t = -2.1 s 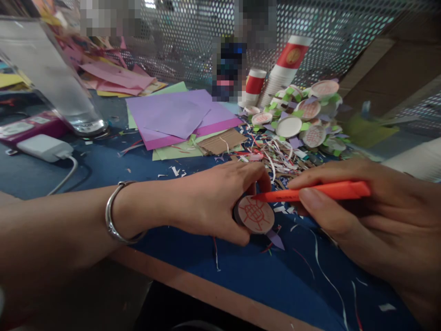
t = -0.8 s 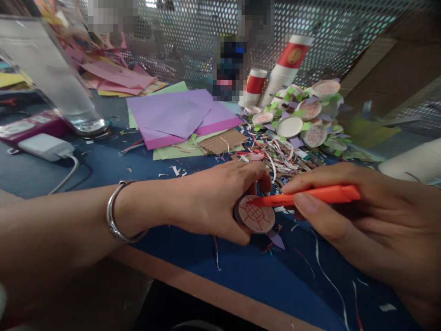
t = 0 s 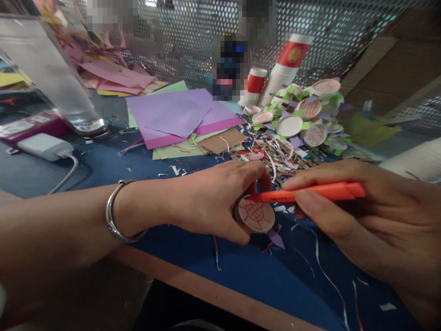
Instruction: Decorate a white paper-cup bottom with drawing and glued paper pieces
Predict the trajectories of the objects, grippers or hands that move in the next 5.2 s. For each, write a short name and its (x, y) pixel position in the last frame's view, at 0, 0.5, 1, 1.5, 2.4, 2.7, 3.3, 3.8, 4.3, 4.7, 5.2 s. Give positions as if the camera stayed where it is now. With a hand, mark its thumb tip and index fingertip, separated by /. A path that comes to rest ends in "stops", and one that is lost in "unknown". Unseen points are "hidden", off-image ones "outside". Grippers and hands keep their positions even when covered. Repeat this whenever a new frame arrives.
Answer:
orange marker pen: (307, 194) (303, 195) (302, 201) (305, 202) (303, 203) (302, 200) (310, 206) (312, 208) (310, 207) (312, 210) (321, 206)
right hand: (295, 192)/(286, 189) (293, 192)/(286, 191) (294, 198)/(283, 202) (296, 198)/(286, 203) (295, 200)/(283, 206) (296, 197)/(285, 200) (298, 198)/(291, 206) (304, 199)/(296, 208) (299, 202)/(290, 206) (299, 203)/(292, 209) (305, 197)/(299, 205)

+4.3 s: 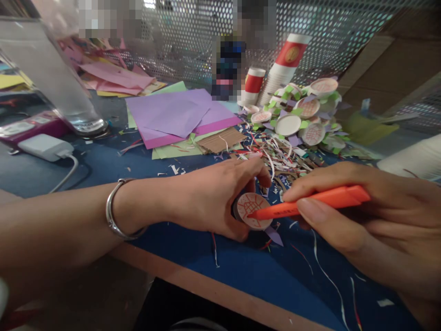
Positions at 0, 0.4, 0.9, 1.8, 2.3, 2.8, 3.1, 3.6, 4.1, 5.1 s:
orange marker pen: (309, 205) (310, 208) (319, 204) (294, 193) (257, 216) stops
paper-cup bottom with orange pattern: (254, 211) (254, 211) (254, 211) (229, 187) stops
stack of purple and magenta paper: (179, 117) (179, 117) (179, 117) (179, 117) (179, 117) (179, 117) (179, 117) (179, 117) (170, 81) (171, 83)
left hand: (246, 229)/(268, 192) (247, 231)/(268, 191) (246, 230)/(269, 191) (215, 194)/(250, 170) (216, 126)/(230, 120) (192, 76)/(197, 92) (193, 129)/(194, 132) (169, 154)/(185, 140) (165, 140)/(165, 131) (150, 122)/(150, 129)
right hand: (298, 200)/(289, 204) (298, 201)/(291, 207) (304, 195)/(297, 203) (292, 197)/(275, 189) (281, 216)/(254, 212) (310, 179)/(291, 178) (319, 172)/(308, 180) (310, 169)/(305, 179) (303, 171)/(297, 182) (296, 174)/(291, 183)

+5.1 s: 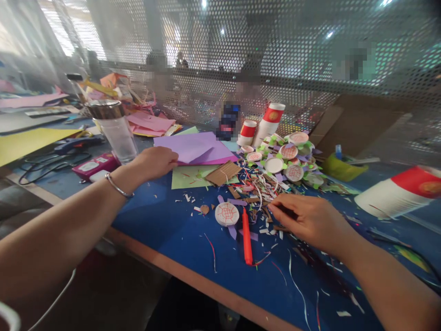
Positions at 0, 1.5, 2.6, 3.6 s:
stack of purple and magenta paper: (193, 149) (188, 139) (186, 140) hidden
light green paper sheet: (193, 172) (193, 172) (193, 172) (194, 146)
left hand: (175, 163)/(173, 167) (170, 158)/(169, 150) (177, 152)/(177, 145) (184, 128)/(185, 124)

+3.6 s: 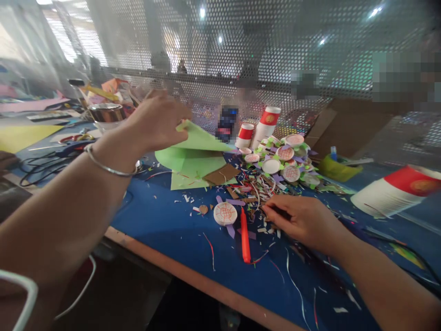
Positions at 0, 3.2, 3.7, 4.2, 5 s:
light green paper sheet: (193, 147) hidden (251, 300) (259, 291) (262, 305)
right hand: (265, 208)/(267, 216) (316, 230)/(316, 232) outside outside outside

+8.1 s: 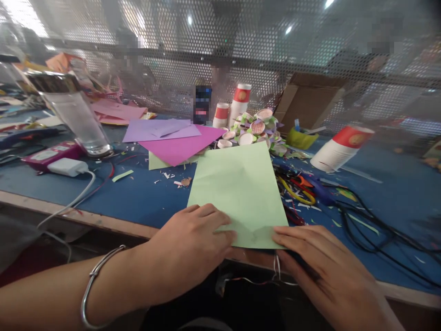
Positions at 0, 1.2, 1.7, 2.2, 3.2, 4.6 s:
light green paper sheet: (238, 193) (239, 191) (229, 207) (224, 207) (231, 204) (229, 216)
left hand: (228, 242)/(236, 239) (209, 230)/(209, 233) (167, 229)/(188, 229) (188, 260)/(208, 259) (246, 270)/(261, 275) (236, 262)/(259, 257)
right hand: (281, 252)/(271, 239) (273, 240)/(273, 244) (281, 253)/(274, 252) (291, 277)/(281, 269) (293, 270)/(283, 263) (296, 285)/(285, 281)

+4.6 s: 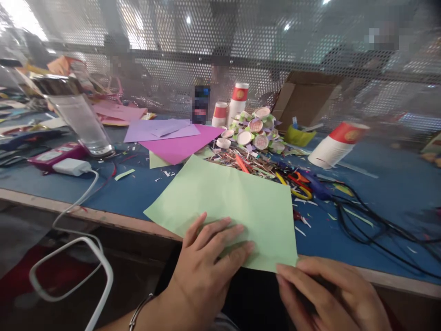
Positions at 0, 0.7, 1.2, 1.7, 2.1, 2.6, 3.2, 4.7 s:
light green paper sheet: (227, 210) (237, 219) (214, 193) (228, 187) (226, 187) stops
left hand: (234, 252)/(256, 247) (156, 228)/(181, 213) (192, 244)/(209, 239) (236, 234)/(235, 238) (223, 229)/(226, 238) (214, 222)/(213, 230) (214, 221)/(205, 230) (187, 218)/(173, 232)

